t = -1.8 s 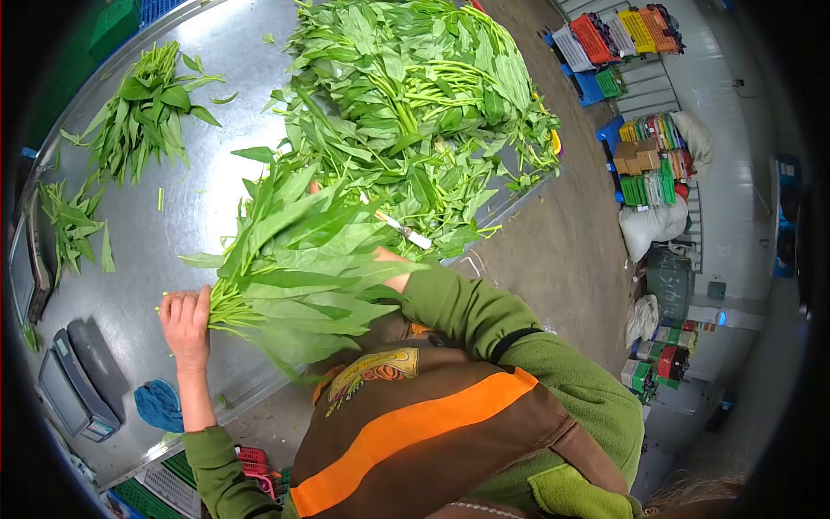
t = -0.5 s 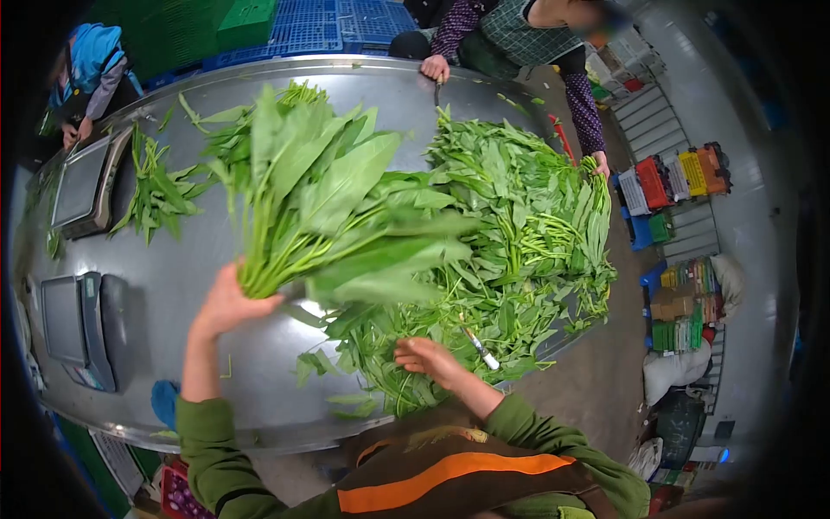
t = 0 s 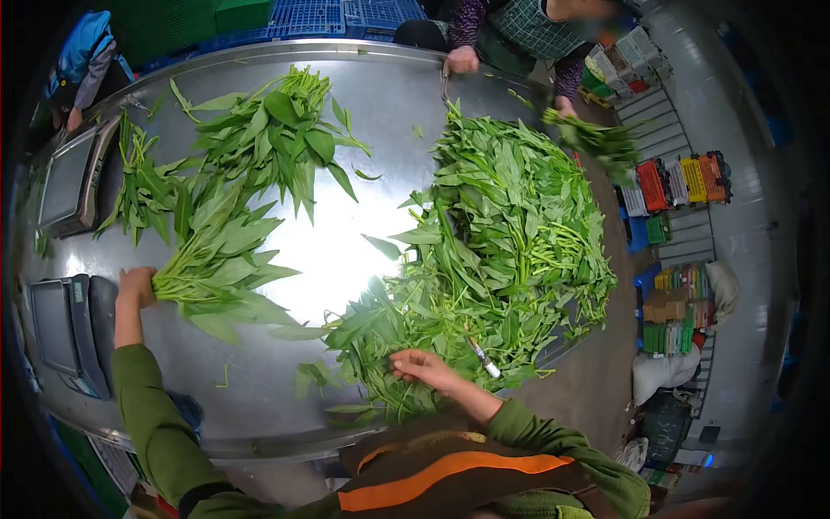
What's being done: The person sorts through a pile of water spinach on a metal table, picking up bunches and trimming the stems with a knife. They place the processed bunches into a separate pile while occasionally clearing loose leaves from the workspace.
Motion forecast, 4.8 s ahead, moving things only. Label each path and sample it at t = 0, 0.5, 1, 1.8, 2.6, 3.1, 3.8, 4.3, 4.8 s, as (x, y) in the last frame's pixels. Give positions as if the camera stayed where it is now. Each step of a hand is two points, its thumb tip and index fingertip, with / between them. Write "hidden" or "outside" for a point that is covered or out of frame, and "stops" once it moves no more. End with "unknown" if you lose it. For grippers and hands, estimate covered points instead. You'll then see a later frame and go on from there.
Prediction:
long-stemmed water spinach bunch: hidden hidden hidden hidden hidden hidden (511, 227) (508, 206) (568, 219)
loose spinach leaf: (296, 333) (296, 333) (296, 333) (296, 333) (307, 352) (425, 323) hidden hidden hidden
left hand: (154, 307)/(155, 283) (128, 271)/(123, 237) (223, 325)/(219, 326) (222, 321)/(223, 323) (267, 346)/(262, 339) (380, 338)/(376, 325) (524, 262)/(508, 260) (509, 240)/(502, 236) (567, 271)/(557, 265)
right hand: (398, 364)/(391, 360) (396, 361)/(388, 356) (415, 367)/(407, 359) (417, 380)/(409, 371) (423, 383)/(417, 373) (494, 369)/(488, 360) (507, 282)/(515, 266) (529, 314)/(523, 304) (609, 278)/(608, 264)

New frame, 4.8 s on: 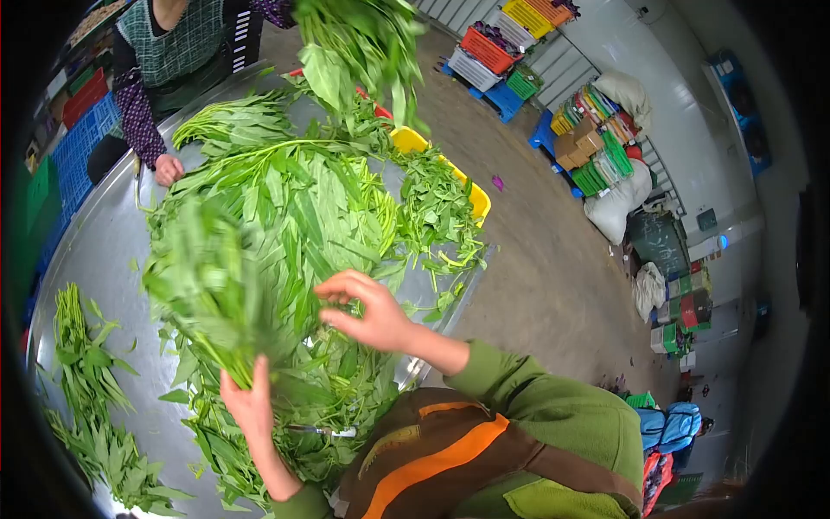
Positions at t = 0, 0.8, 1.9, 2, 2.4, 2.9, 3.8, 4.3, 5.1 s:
long-stemmed water spinach bunch: (214, 292) (404, 286) (420, 274) (424, 274) (428, 264) (350, 187) (339, 206) (412, 254) (301, 487)
left hand: (256, 358)/(246, 356) (278, 136)/(274, 131) (336, 147)/(287, 131) (328, 160)/(291, 148) (309, 141)/(295, 136) (304, 136)/(290, 118) (297, 153)/(291, 147) (398, 230)/(370, 204) outside/(278, 457)
right hand: (326, 316)/(319, 291) (400, 280)/(393, 263) (412, 274)/(401, 262) (415, 273)/(406, 261) (419, 258)/(409, 249) (360, 146)/(352, 150) (368, 168)/(353, 167) (415, 234)/(398, 210) (313, 512)/(267, 421)

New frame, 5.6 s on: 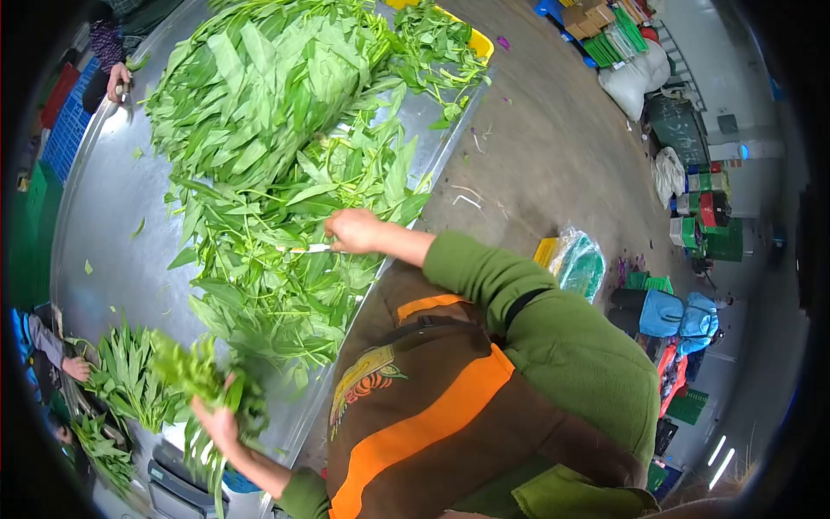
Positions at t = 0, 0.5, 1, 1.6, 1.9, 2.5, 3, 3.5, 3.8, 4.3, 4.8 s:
long-stemmed water spinach bunch: (210, 387) (259, 328) (261, 324) (271, 328) (255, 350) (281, 373) (250, 349) (263, 357) (279, 338) (255, 310) (243, 313)
white-handled knife: (309, 249) (317, 260) (298, 257) (268, 300) (306, 258) (292, 269) (261, 309) (332, 265) stops
left hand: (225, 390)/(201, 384) (264, 310)/(251, 302) (265, 310)/(253, 302) (279, 312)/(276, 307) (267, 349)/(254, 330) (264, 378)/(271, 344) (267, 334)/(249, 327) (211, 335)/(214, 313) (201, 323)/(214, 300) (303, 330)/(283, 311) (270, 355)/(256, 344)
right hand: (335, 249)/(334, 234) (339, 266)/(339, 247) (314, 278)/(313, 254) (288, 298)/(284, 283) (315, 263)/(319, 250) (300, 271)/(303, 260) (294, 295)/(286, 288) (306, 370)/(256, 323) (291, 324)/(279, 331) (249, 316)/(252, 310) (276, 316)/(243, 279)

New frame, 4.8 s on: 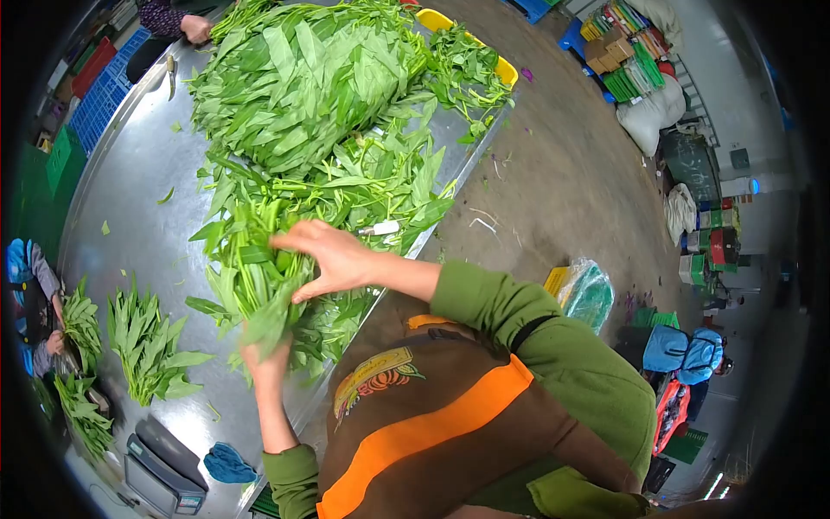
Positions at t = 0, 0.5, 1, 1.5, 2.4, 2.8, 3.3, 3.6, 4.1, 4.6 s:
long-stemmed water spinach bunch: (263, 283) (269, 284) (276, 290) (272, 291) (250, 306) (234, 311) (246, 342) (257, 344) (283, 342) (268, 320)
left hand: (283, 329)/(271, 316) (267, 340)/(256, 329) (272, 340)/(263, 332) (251, 340)/(241, 313) (227, 330)/(224, 318) (241, 326)/(245, 320) (228, 352)/(232, 355) (237, 353)/(237, 354) (243, 351)/(233, 343) (272, 368)/(264, 342)
right hand: (300, 284)/(275, 240) (328, 180)/(332, 176) (287, 262)/(292, 227) (285, 279)/(285, 217) (328, 230)/(331, 217) (279, 325)/(271, 299) (318, 246)/(294, 216) (295, 312)/(281, 298) (316, 318)/(310, 309) (280, 266)/(274, 270)

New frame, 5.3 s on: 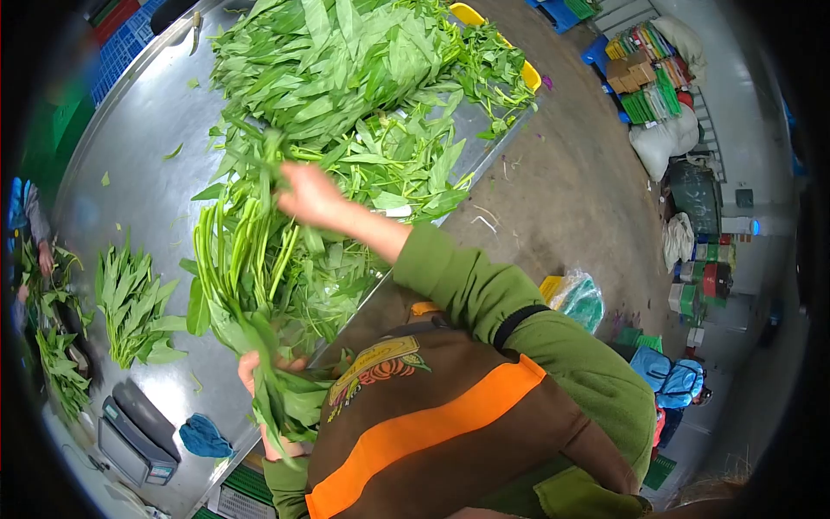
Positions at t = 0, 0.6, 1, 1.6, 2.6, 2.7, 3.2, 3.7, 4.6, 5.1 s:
long-stemmed water spinach bunch: (253, 305) (249, 318) (244, 312) (236, 309) (231, 331) (214, 335) (216, 330) (216, 347) (229, 305) (237, 309)
left hand: (251, 349)/(271, 326) (248, 333)/(264, 318) (248, 347)/(266, 324) (244, 372)/(266, 340) (260, 405)/(264, 376) (260, 415)/(254, 381) (268, 416)/(258, 380) (265, 424)/(265, 388) (229, 344)/(263, 314) (235, 352)/(258, 320)
right hand: (268, 199)/(281, 179) (244, 266)/(252, 239) (248, 214)/(252, 200) (253, 280)/(258, 271) (276, 129)/(277, 135) (297, 150)/(294, 155) (255, 276)/(243, 258) (223, 294)/(196, 250) (249, 220)/(237, 205) (257, 202)/(264, 163)

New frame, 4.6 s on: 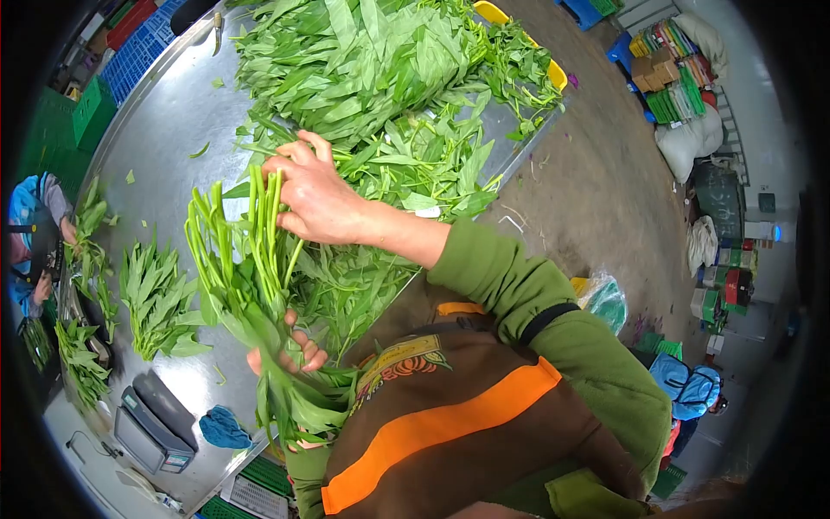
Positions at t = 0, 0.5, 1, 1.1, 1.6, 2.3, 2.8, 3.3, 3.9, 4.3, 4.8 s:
long-stemmed water spinach bunch: (259, 305) (267, 308) (271, 312) (272, 314) (267, 290) (281, 288) (285, 276) (298, 278) (309, 281) (319, 290) (307, 287)
left hand: (258, 343)/(293, 314) (264, 350)/(287, 319) (277, 364)/(281, 327) (282, 368)/(282, 327) (299, 341)/(282, 315) (303, 337)/(285, 321) (307, 335)/(287, 321) (318, 333)/(307, 321) (321, 333)/(306, 317) (325, 351)/(314, 334) (306, 340)/(294, 330)
right hand: (280, 222)/(268, 207) (289, 207)/(295, 166) (288, 237)/(291, 208) (293, 254)/(296, 230) (331, 193)/(323, 132) (357, 142)/(357, 144) (345, 188)/(354, 180) (325, 273)/(315, 244) (307, 251)/(326, 250) (358, 164)/(362, 161) (310, 206)/(313, 203)

